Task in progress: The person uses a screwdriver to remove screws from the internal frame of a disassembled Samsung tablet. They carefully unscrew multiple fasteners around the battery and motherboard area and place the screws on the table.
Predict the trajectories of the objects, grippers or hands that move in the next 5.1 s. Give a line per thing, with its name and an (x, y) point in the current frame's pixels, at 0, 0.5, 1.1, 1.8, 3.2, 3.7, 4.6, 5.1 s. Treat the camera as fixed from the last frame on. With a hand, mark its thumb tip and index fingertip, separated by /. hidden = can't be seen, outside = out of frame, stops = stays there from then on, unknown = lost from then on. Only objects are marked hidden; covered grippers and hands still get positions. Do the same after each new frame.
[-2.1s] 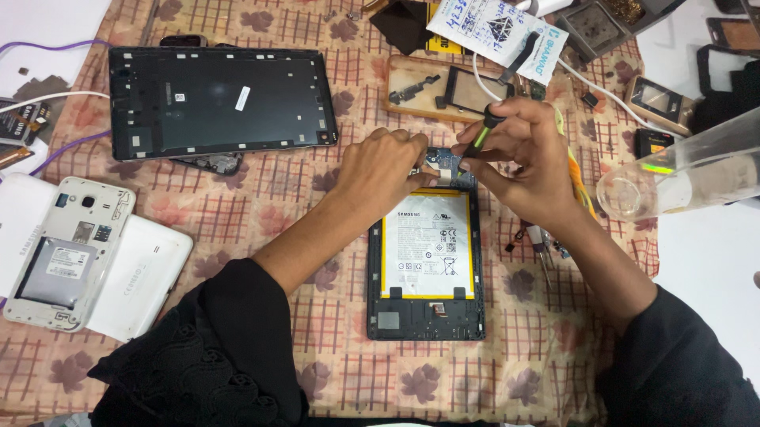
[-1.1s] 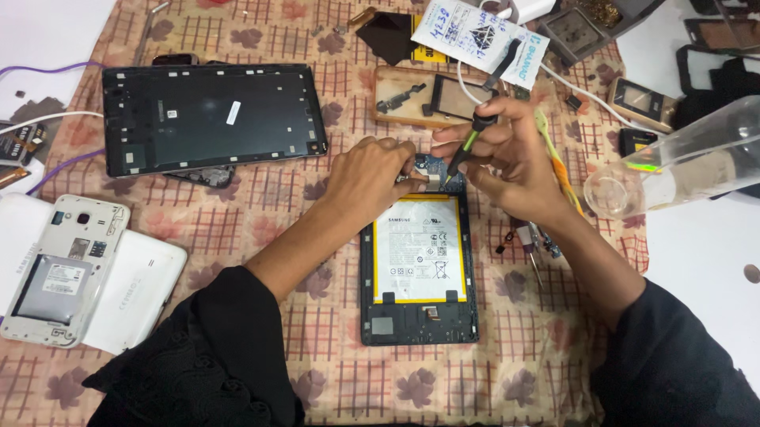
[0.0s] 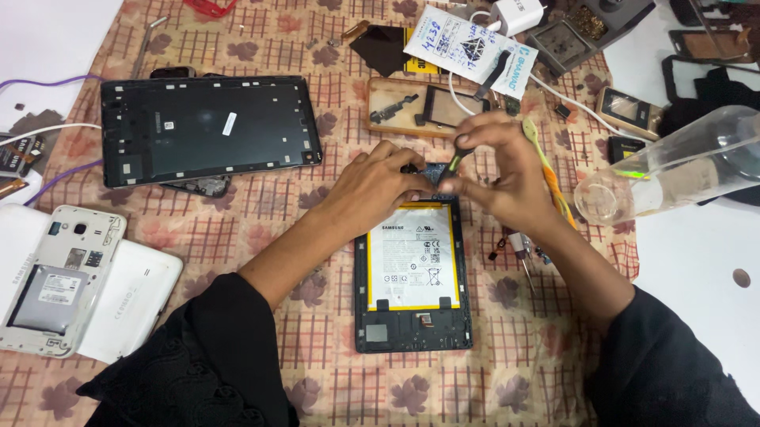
black and green precision screwdriver: (452, 165) (457, 159) (460, 159) (455, 159) (490, 125) (489, 124) (483, 123) (481, 124)
left hand: (418, 200)/(432, 193) (416, 201)/(431, 193) (417, 202)/(432, 192) (418, 201)/(431, 192) (430, 198)/(429, 198) (413, 183)/(406, 179) (378, 198)/(391, 162) (350, 230)/(356, 224)
right hand: (448, 184)/(467, 148) (451, 174)/(467, 133) (457, 171)/(477, 133) (449, 175)/(470, 131) (484, 135)/(522, 91) (478, 136)/(515, 90) (474, 133)/(512, 95) (472, 135)/(508, 98)

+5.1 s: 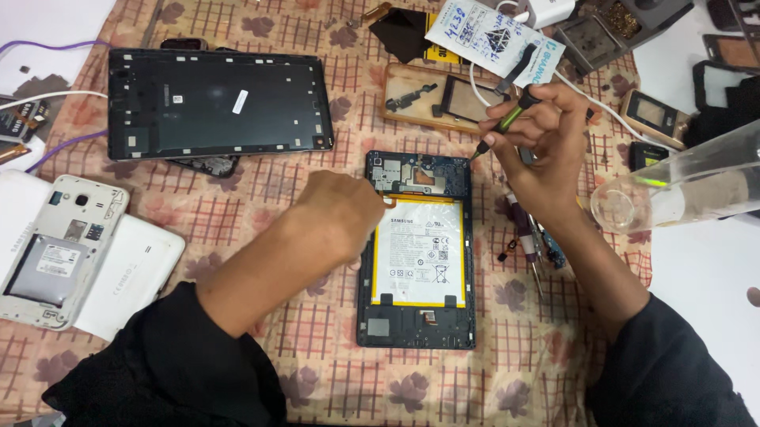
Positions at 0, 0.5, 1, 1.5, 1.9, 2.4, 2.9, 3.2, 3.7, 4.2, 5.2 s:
left hand: (358, 225)/(365, 219) (344, 239)/(352, 226) (352, 252)/(360, 238) (349, 247)/(356, 230) (332, 221)/(339, 206) (373, 196)/(370, 181) (373, 182)/(382, 161) (374, 189)/(396, 160) (399, 168)/(414, 155) (410, 162)/(413, 150) (418, 151)/(410, 137)
right hand: (492, 134)/(534, 98) (490, 134)/(533, 98) (498, 135)/(529, 94) (492, 136)/(524, 94) (488, 130)/(527, 85) (504, 134)/(527, 91) (490, 128)/(524, 97) (483, 137)/(525, 100) (484, 138)/(523, 97) (483, 140)/(516, 94) (489, 139)/(527, 84)

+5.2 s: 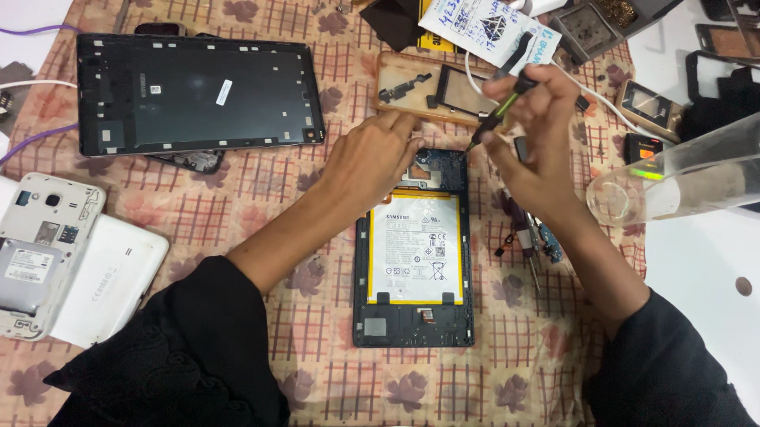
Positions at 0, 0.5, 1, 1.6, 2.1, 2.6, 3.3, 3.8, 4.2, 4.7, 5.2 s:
black and green precision screwdriver: (500, 113) (520, 108) (498, 111) (446, 113) (426, 113) (427, 112) (433, 110) (424, 115) (425, 113) (426, 111) (458, 109)
left hand: (415, 142)/(407, 129) (435, 157)/(435, 143) (355, 179)/(357, 164) (375, 207)/(365, 176) (371, 180)/(376, 156) (379, 162)/(383, 161) (377, 158)/(387, 156) (370, 153)/(373, 153) (371, 153)/(375, 154) (392, 163)/(386, 149) (371, 159)/(371, 149)
right hand: (488, 131)/(530, 74) (508, 122)/(566, 73) (484, 122)/(552, 68) (440, 124)/(475, 72) (414, 121)/(440, 67) (420, 115)/(443, 68) (444, 119)/(452, 68) (417, 125)/(442, 88) (423, 119)/(445, 68) (419, 123)/(445, 69) (435, 131)/(502, 85)

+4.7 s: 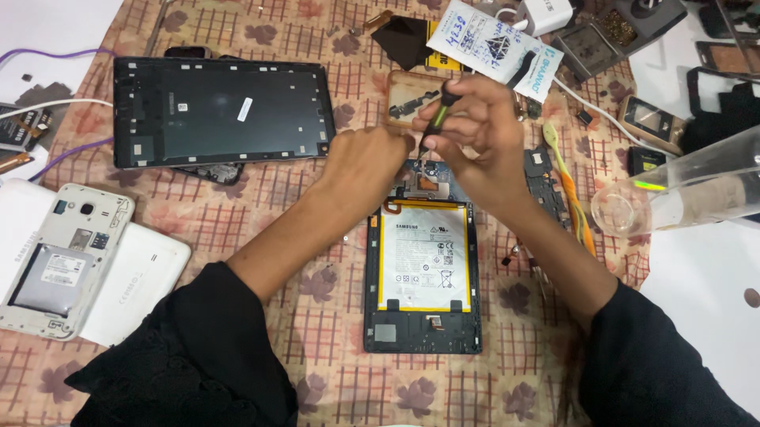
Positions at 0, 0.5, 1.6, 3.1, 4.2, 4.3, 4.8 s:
black and green precision screwdriver: (436, 125) (466, 123) (424, 145) (407, 139) (411, 144) (411, 144) (397, 145)
left hand: (404, 173)/(398, 161) (383, 170)/(383, 161) (385, 177)/(382, 158) (384, 188)/(380, 162) (385, 172)/(374, 152) (383, 173)/(375, 152) (382, 163)/(380, 150)
right hand: (429, 136)/(453, 87) (444, 143)/(506, 101) (419, 163)/(447, 113) (405, 158)/(420, 111) (416, 153)/(427, 113) (422, 156)/(426, 109) (397, 169)/(408, 114)

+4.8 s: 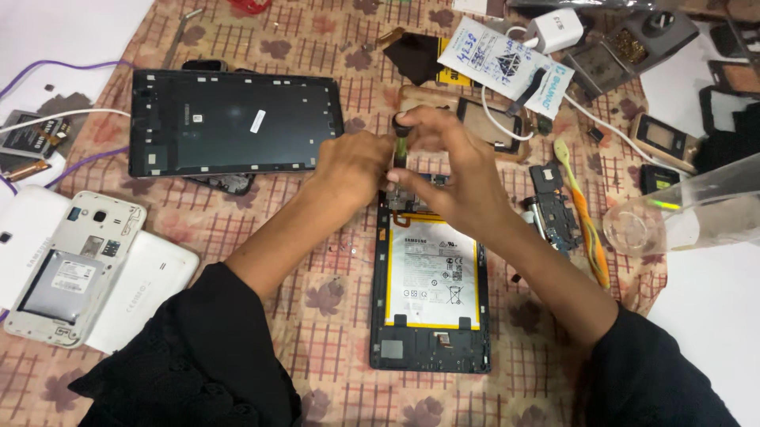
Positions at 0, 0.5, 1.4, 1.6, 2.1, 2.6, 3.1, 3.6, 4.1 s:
black and green precision screwdriver: (400, 154) (412, 148) (416, 150) (429, 143) (417, 155) (411, 166) (405, 172) (407, 170) (414, 160)
left hand: (386, 172)/(384, 159) (387, 175)/(383, 153) (382, 179)/(379, 162) (378, 201)/(389, 180) (341, 236)/(364, 193) (367, 188)/(373, 171) (391, 198)/(378, 173) stops
right hand: (401, 177)/(411, 124) (411, 168)/(425, 112) (423, 168)/(434, 118) (430, 158)/(458, 107) (417, 171)/(438, 124) (410, 183)/(426, 136) (408, 190)/(416, 148) (408, 189)/(422, 143) (414, 172)/(434, 133)

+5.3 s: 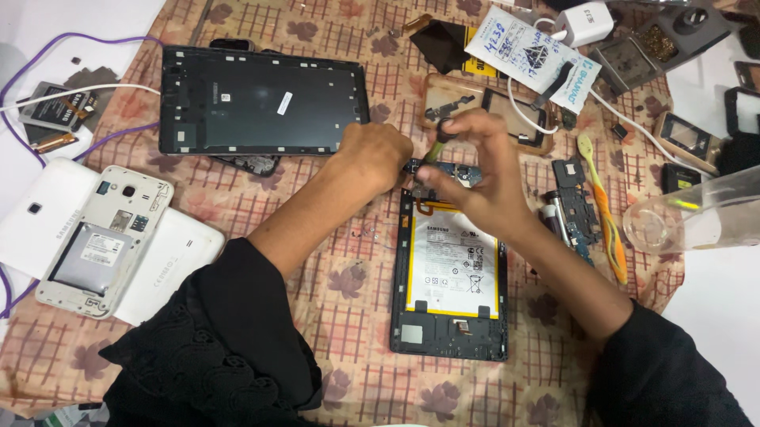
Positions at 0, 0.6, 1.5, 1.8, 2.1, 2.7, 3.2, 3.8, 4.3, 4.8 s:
black and green precision screwdriver: (432, 154) (428, 161) (433, 150) (437, 146) (428, 144) (410, 145) (422, 135) stops
left hand: (406, 185)/(395, 164) (404, 186)/(396, 165) (405, 164)/(404, 153) (405, 169)/(403, 157) (401, 167)/(410, 143) (408, 162)/(408, 148) (401, 162)/(416, 125) (398, 161)/(406, 146) (404, 160)/(409, 137) (398, 165)/(414, 137)
right hand: (424, 172)/(452, 128) (432, 176)/(445, 134) (435, 164)/(457, 125) (426, 162)/(461, 115) (424, 163)/(446, 115) (401, 158)/(420, 113) (422, 147)/(433, 98) (419, 152)/(432, 111) (415, 151)/(439, 112) (421, 151)/(436, 113)

